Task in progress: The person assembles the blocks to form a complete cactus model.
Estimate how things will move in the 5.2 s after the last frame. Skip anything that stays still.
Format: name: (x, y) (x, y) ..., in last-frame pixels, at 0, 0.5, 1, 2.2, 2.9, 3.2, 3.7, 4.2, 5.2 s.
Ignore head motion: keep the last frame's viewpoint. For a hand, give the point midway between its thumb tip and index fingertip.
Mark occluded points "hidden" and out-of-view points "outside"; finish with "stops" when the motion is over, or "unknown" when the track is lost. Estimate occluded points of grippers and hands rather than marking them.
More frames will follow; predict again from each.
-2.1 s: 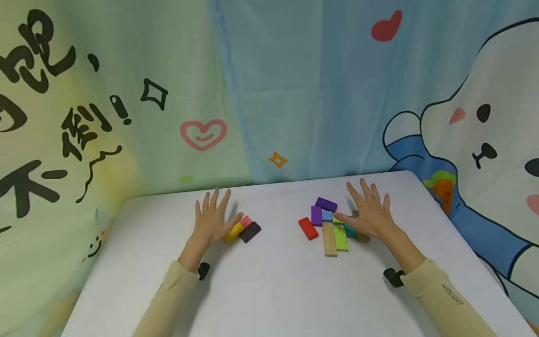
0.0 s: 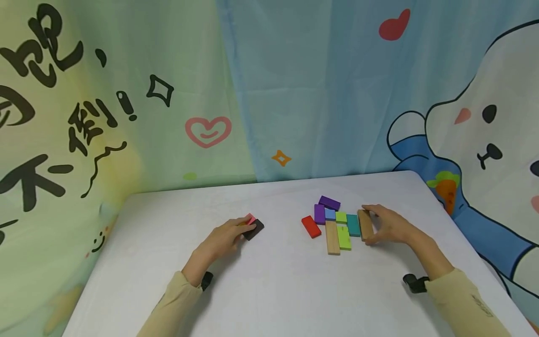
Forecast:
long plain wooden block: (365, 225) (356, 234) (321, 271) (304, 306) stops
long plain wooden block: (332, 238) (332, 238) (332, 238) (332, 238) (331, 238) (332, 238) (328, 266) (325, 267) (295, 264)
right hand: (365, 223) (358, 233) (322, 267) (318, 262) (333, 235) (334, 235) (331, 237) (328, 260) (298, 253)

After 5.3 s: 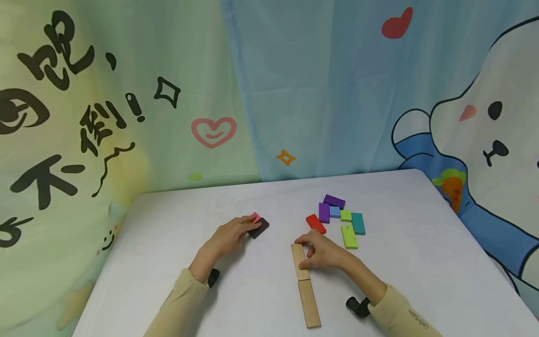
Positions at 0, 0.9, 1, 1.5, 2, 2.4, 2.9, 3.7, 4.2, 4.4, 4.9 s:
small light blue cube: (334, 212) (334, 212) (334, 212) (334, 212) (334, 212) (334, 212) (334, 212) (335, 211) (315, 219) (302, 226) (298, 233)
left hand: (260, 228) (282, 249) (292, 262) (312, 277) stops
right hand: (303, 253) (304, 250) (304, 250) (311, 235) (331, 219) (320, 220) (320, 225) (339, 212) (321, 218) (306, 226) (304, 229)

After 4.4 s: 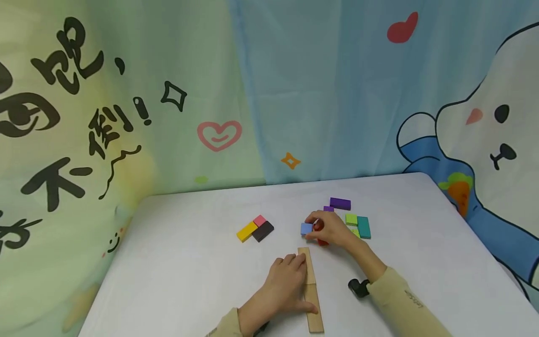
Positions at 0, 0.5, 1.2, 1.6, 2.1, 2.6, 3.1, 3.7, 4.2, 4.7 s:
small light blue cube: (307, 229) (303, 236) stops
red block: (321, 234) hidden hidden (321, 232) (320, 233) (316, 224) (300, 223) stops
right hand: (311, 229) (308, 232) (309, 230) (322, 225) (322, 229) (320, 217) (306, 214) (304, 217) (324, 206) (327, 212)

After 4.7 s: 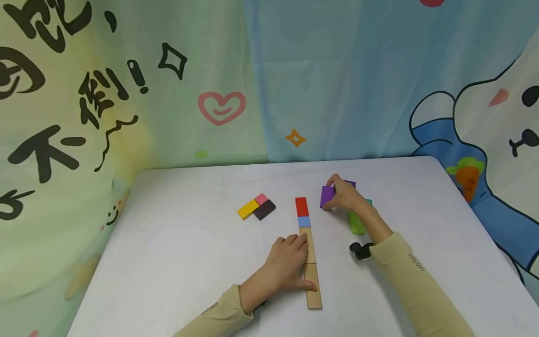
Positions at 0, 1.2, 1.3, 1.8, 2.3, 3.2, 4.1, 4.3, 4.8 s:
purple block: (327, 197) (298, 189) stops
small lime green cube: hidden hidden hidden hidden hidden (353, 203) (341, 205) (333, 205) (305, 173)
right hand: (331, 195) (303, 186) (303, 187) (304, 187) (324, 168) (356, 201) (345, 203) (336, 202) (312, 171)

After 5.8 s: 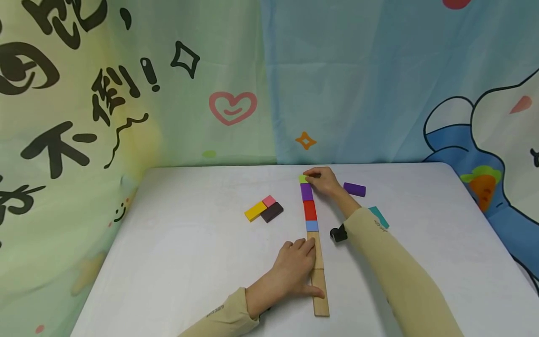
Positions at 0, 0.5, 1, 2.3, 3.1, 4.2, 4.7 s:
teal block: (380, 216) (380, 216) (380, 216) (381, 217) (338, 234) (332, 236) (332, 236)
right hand: (311, 176) (311, 177) (314, 171) (383, 215) (341, 235) (345, 225) (368, 223)

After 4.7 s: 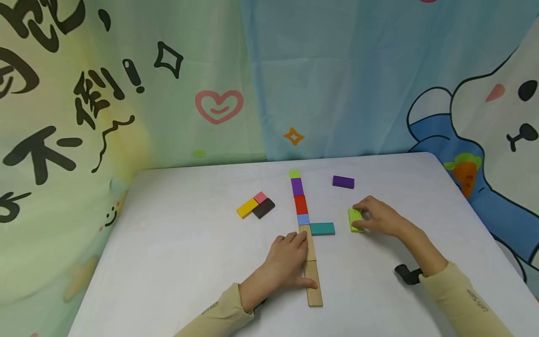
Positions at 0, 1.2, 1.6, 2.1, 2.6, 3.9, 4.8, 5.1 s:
long lime green block: (355, 220) (353, 218) (343, 211) (332, 211) stops
dark purple block: (343, 182) (343, 182) (343, 182) (343, 182) (343, 182) (341, 184) (327, 192) (327, 193)
left hand: (317, 260) (313, 233) (317, 237) (317, 239) unknown
right hand: (357, 215) (356, 211) (348, 203) (337, 204) (336, 205) (347, 181) (332, 188) (333, 189)

